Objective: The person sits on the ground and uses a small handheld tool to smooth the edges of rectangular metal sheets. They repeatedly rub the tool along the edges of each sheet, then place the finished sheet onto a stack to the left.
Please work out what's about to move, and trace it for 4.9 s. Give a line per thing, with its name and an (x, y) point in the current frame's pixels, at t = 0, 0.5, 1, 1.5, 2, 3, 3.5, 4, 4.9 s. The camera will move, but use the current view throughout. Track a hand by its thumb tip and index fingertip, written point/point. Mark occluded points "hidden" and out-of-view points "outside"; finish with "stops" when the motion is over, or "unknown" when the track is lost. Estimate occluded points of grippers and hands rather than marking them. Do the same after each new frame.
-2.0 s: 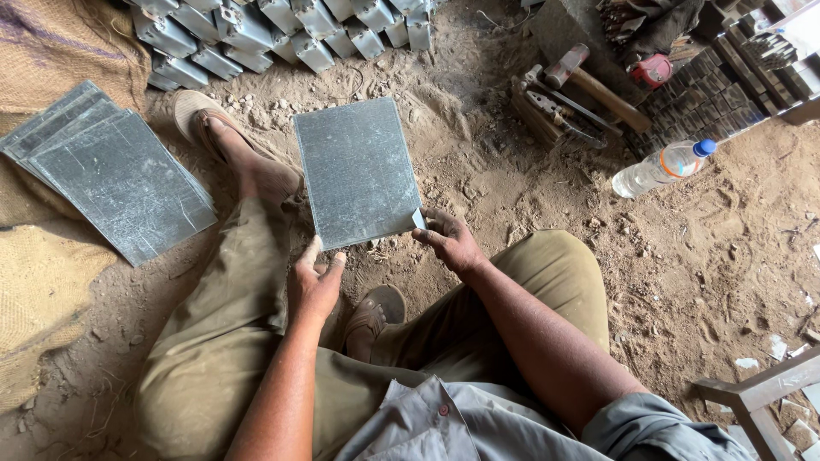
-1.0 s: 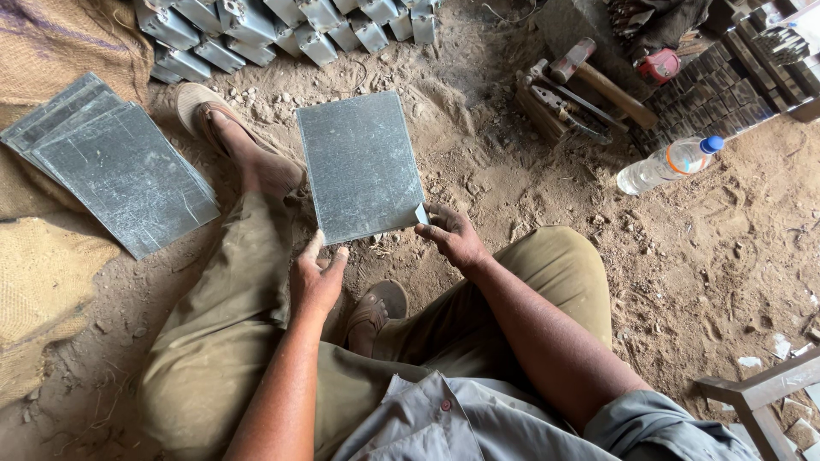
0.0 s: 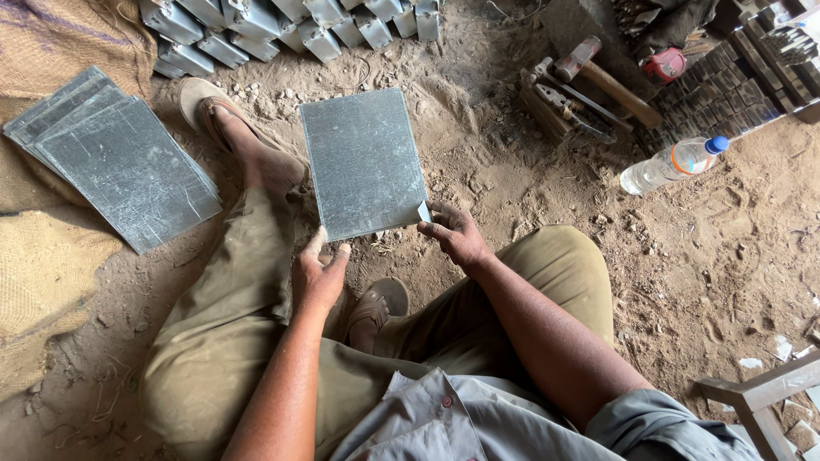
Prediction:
rectangular galvanized metal sheet: (364, 164) (364, 164) (364, 164) (364, 164) (364, 164) (364, 164) (367, 170) (369, 174) (369, 184)
small square metal template: (424, 213) (424, 212) (424, 212) (424, 211) (425, 212) (429, 216) (438, 217) stops
left hand: (348, 250)/(320, 227) (348, 249)/(320, 227) (349, 249)/(321, 228) (348, 249)/(320, 228) (349, 249)/(321, 228) (345, 251)/(319, 230) (341, 251)/(328, 230) (346, 253)/(335, 237) (337, 248)/(327, 235)
right hand: (418, 224)/(423, 206) (418, 223)/(423, 205) (418, 223)/(425, 204) (418, 224)/(423, 205) (418, 224)/(422, 204) (423, 229)/(430, 210) (440, 230)/(434, 215) (445, 231)/(439, 220) (447, 226)/(444, 217)

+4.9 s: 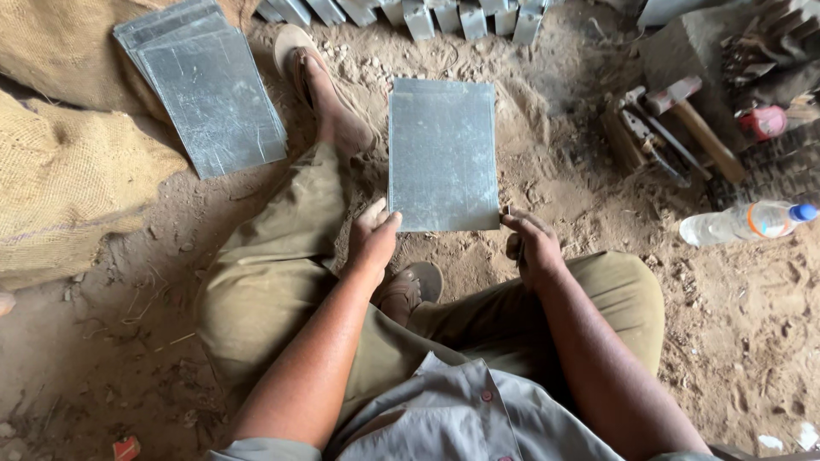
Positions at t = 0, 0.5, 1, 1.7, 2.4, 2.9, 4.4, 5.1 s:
small square metal template: (507, 210) (503, 208) (497, 207) (492, 208) stops
left hand: (399, 215)/(388, 200) (410, 213)/(394, 197) (410, 214)/(395, 192) (413, 218)/(393, 192) stops
right hand: (511, 221)/(507, 212) (503, 218)/(499, 210) (498, 220)/(498, 205) (482, 221)/(495, 200) stops

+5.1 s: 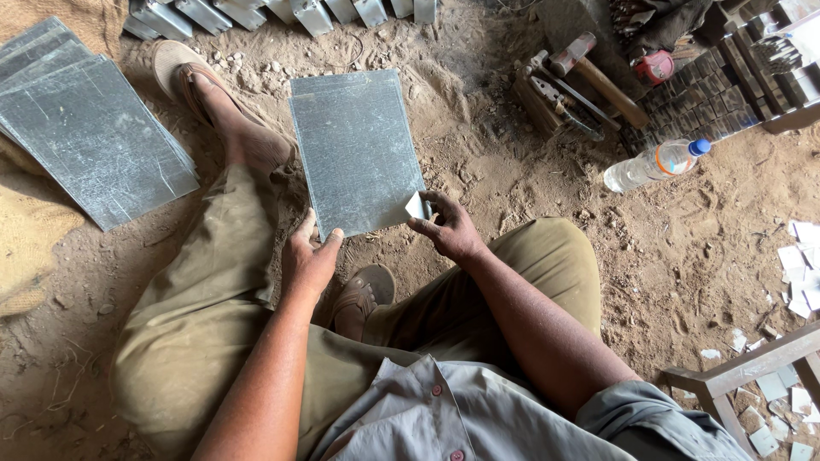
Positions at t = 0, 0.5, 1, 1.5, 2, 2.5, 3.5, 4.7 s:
right hand: (407, 223)/(419, 193) (408, 222)/(421, 193) (408, 222)/(420, 193) (407, 222)/(420, 193) (407, 222)/(419, 192) (407, 222)/(420, 193) (407, 221)/(419, 193) (422, 228)/(433, 202)

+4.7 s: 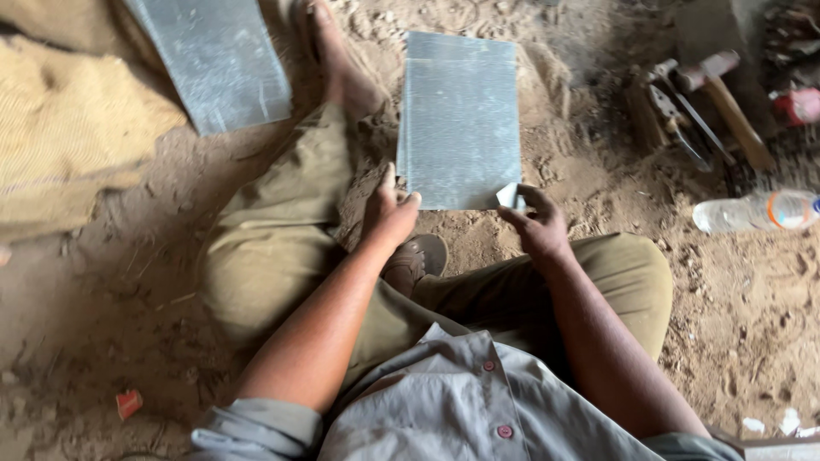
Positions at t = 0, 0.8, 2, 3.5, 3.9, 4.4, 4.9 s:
rectangular galvanized metal sheet: (463, 133) (458, 133) (460, 133) (463, 113) (463, 118) (472, 131) (472, 144)
small square metal template: (507, 196) (426, 193) (423, 192) (416, 175) (429, 188) (435, 194) (419, 207)
small orange and blue disc tool: hidden hidden (494, 183) (398, 153) (449, 160) (482, 234) hidden
left hand: (412, 198)/(385, 162) (403, 212)/(402, 201) (416, 197)/(397, 195) (418, 178)/(418, 210) (419, 182)/(417, 209) (427, 186)/(420, 207) (413, 203)/(416, 205)
right hand: (501, 209)/(517, 187) (429, 213)/(432, 168) (495, 153)/(482, 162) (402, 156)/(389, 145) (446, 164)/(449, 137) (484, 228)/(486, 214) (477, 211)/(478, 222)

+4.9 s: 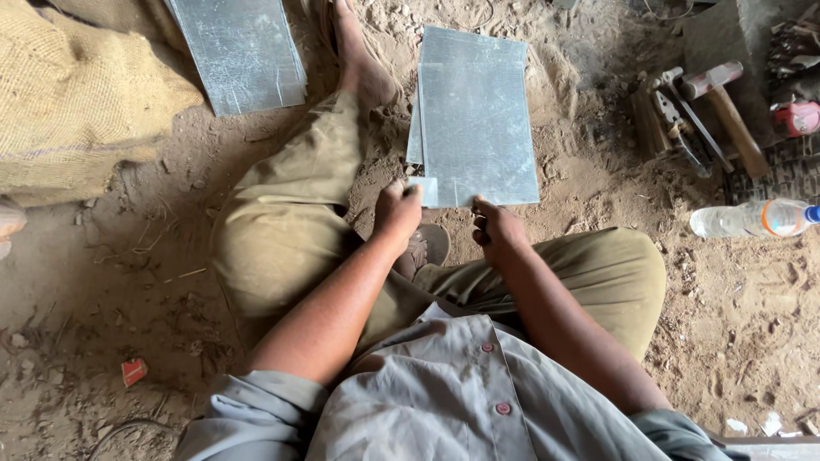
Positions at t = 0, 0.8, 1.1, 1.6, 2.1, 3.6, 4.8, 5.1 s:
small square metal template: (423, 191) (433, 175) (430, 171) (421, 172) (423, 172) (414, 147) (421, 164) (413, 175)
small orange and blue disc tool: hidden hidden hidden hidden hidden (426, 133) (467, 214) hidden
left hand: (417, 186)/(420, 189) (424, 175)/(427, 177) (404, 171)/(407, 168) (402, 185)/(401, 179) (404, 183)/(406, 169) (414, 159)/(412, 186) (425, 168)/(414, 178) (416, 177)/(413, 182)
right hand: (479, 198)/(479, 210) (465, 189)/(478, 150) (426, 193)/(436, 159) (427, 195)/(435, 163) (429, 193)/(434, 164) (415, 136)/(405, 121) (466, 212)/(465, 204) (478, 191)/(477, 202)

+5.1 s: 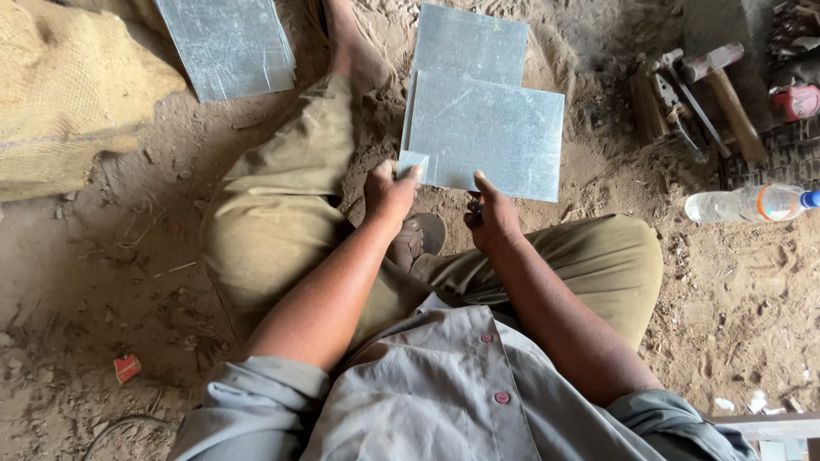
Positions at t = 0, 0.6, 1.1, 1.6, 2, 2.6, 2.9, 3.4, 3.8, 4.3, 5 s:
rectangular galvanized metal sheet: (486, 136) (483, 126) (475, 104) (477, 109) (476, 107) (476, 111) (482, 107) (480, 107) (481, 102) (479, 104) (475, 113)
small square metal template: (413, 165) (427, 172) (438, 166) (426, 160) (425, 162) (425, 162) (427, 148) (420, 150) (421, 146) (424, 159) (416, 162)
small orange and blue disc tool: hidden hidden hidden hidden hidden (477, 137) (449, 134) (415, 124) (416, 124) (451, 161) (469, 203)
left hand: (415, 167)/(412, 172) (419, 169)/(419, 172) (431, 165)/(432, 170) (399, 178)/(400, 166) (402, 173)/(406, 168) (429, 155)/(403, 170) (429, 156)/(426, 180) (426, 154)/(421, 178) (423, 152)/(418, 177) (425, 152)/(422, 179) (410, 160)/(413, 166)
right hand: (478, 181)/(477, 192) (520, 148)/(528, 153) (438, 189)/(446, 149) (428, 183)/(436, 139) (429, 182)/(436, 151) (472, 144)/(474, 112) (448, 138)/(450, 118) (415, 129)/(407, 109) (417, 126)/(405, 110) (440, 162)/(449, 149) (470, 177)/(469, 189)

